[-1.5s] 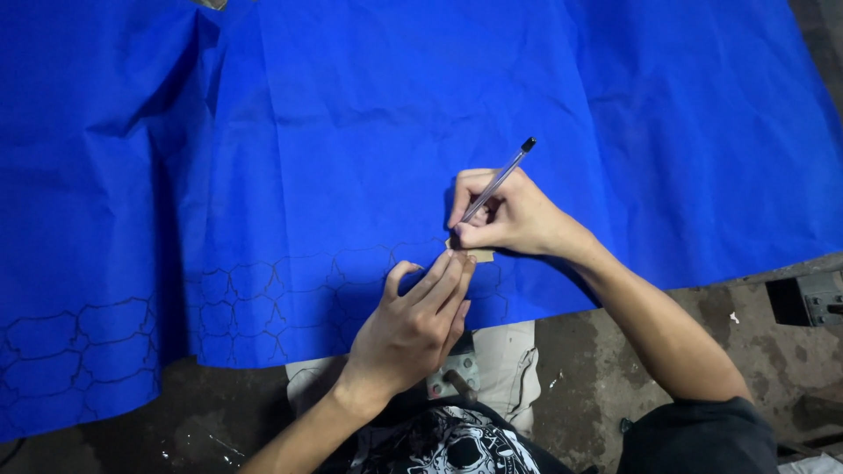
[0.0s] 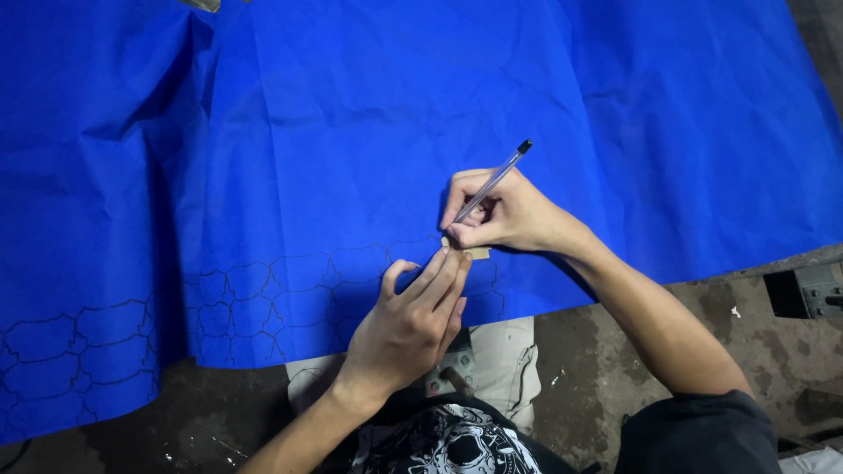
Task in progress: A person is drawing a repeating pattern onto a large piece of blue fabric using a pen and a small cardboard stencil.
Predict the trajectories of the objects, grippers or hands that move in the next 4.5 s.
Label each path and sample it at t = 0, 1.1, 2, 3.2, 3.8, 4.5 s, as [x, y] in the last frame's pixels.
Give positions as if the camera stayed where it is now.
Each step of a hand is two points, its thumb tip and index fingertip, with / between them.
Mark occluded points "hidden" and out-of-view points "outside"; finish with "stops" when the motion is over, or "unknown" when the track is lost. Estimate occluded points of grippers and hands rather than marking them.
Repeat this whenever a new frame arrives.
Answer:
clear ballpoint pen with black end: [489, 187] [495, 183] [510, 194] [506, 186] [513, 179] [494, 189]
right hand: [445, 227]/[446, 230] [459, 223]/[458, 226] [462, 225]/[461, 228] [472, 235]/[479, 225] [484, 230]/[492, 222] [455, 234]/[460, 233]

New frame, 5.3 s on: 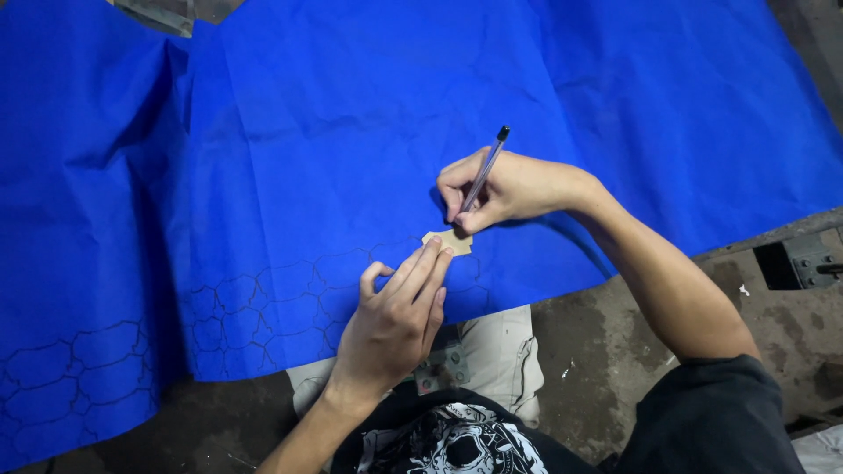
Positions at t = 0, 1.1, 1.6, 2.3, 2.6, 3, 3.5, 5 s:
clear ballpoint pen with black end: [481, 176] [526, 201] [530, 202] [563, 197] [553, 226] [558, 231] [567, 213] [539, 198]
small cardboard stencil: [448, 244] [449, 240] [447, 240] [453, 240] [455, 237] [455, 238] [437, 229] [423, 253]
left hand: [443, 292]/[452, 251] [462, 279]/[465, 236] [460, 276]/[463, 234] [459, 271]/[466, 241] [430, 232]/[431, 254] [443, 236]/[454, 242] [420, 246]/[421, 230] [412, 273]/[428, 245]
right hand: [457, 225]/[466, 218] [467, 222]/[471, 217] [462, 224]/[478, 223] [498, 200]/[500, 190] [493, 224]/[496, 213] [490, 226]/[495, 219] [509, 204]/[516, 199] [476, 218]/[488, 217]

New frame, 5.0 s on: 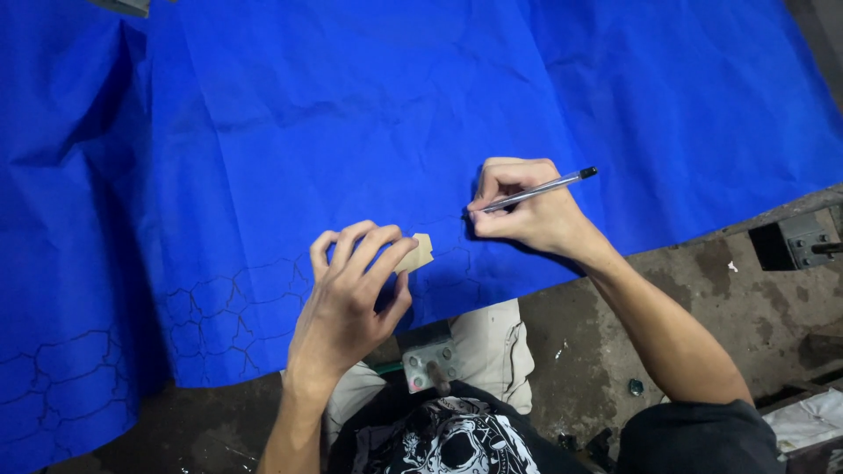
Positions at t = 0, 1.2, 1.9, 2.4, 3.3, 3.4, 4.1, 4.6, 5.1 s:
clear ballpoint pen with black end: [531, 192] [530, 193] [544, 221] [540, 223] [541, 225] [541, 225] [544, 218] [548, 205] [530, 202]
small cardboard stencil: [411, 254] [413, 255] [380, 234] [378, 235] [381, 237] [373, 232] [352, 230] stops
left hand: [399, 275]/[416, 245] [415, 271]/[416, 247] [390, 248]/[378, 223] [389, 249]/[377, 224] [390, 251]/[381, 228] [382, 247]/[372, 224] [365, 239]/[349, 216] stops
right hand: [465, 214]/[478, 213] [465, 215]/[479, 211] [474, 235]/[482, 226] [470, 230]/[488, 232] [470, 225]/[490, 232] [472, 226]/[490, 231] [475, 220]/[489, 222] [483, 206]/[494, 204] [463, 209]/[475, 208]

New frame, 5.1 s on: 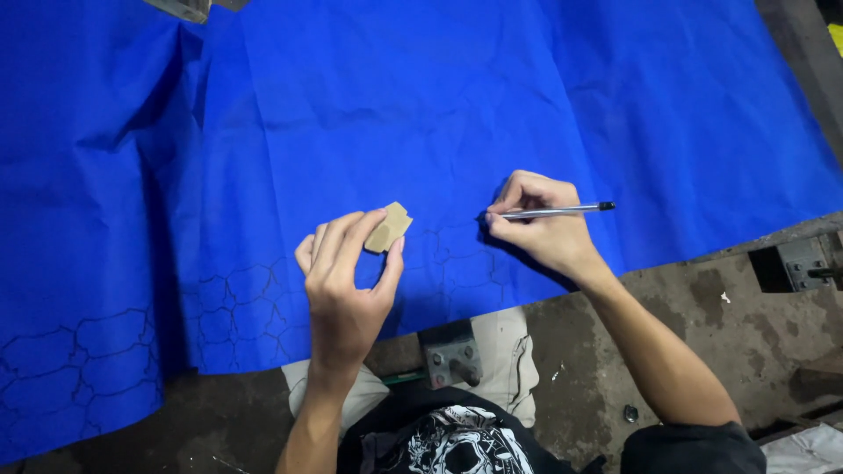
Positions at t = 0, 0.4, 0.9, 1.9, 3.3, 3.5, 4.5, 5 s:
clear ballpoint pen with black end: [547, 212] [545, 214] [545, 214] [548, 214] [516, 213] stops
right hand: [482, 216]/[494, 215] [482, 218]/[493, 220] [480, 217]/[495, 222] [483, 216]/[498, 221] [454, 223]/[464, 220] [453, 227]/[462, 223] [457, 214]/[473, 217] [453, 221]/[465, 223]

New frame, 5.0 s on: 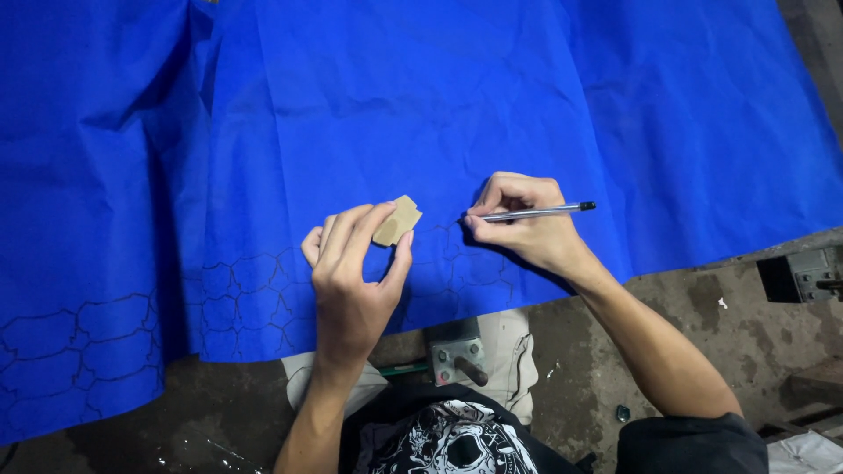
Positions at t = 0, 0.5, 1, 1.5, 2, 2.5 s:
clear ballpoint pen with black end: [528, 212] [530, 214] [580, 216] [526, 227] stops
right hand: [463, 216]/[475, 219] [463, 218]/[480, 223] [507, 204]/[521, 211] [461, 243]/[478, 242] stops

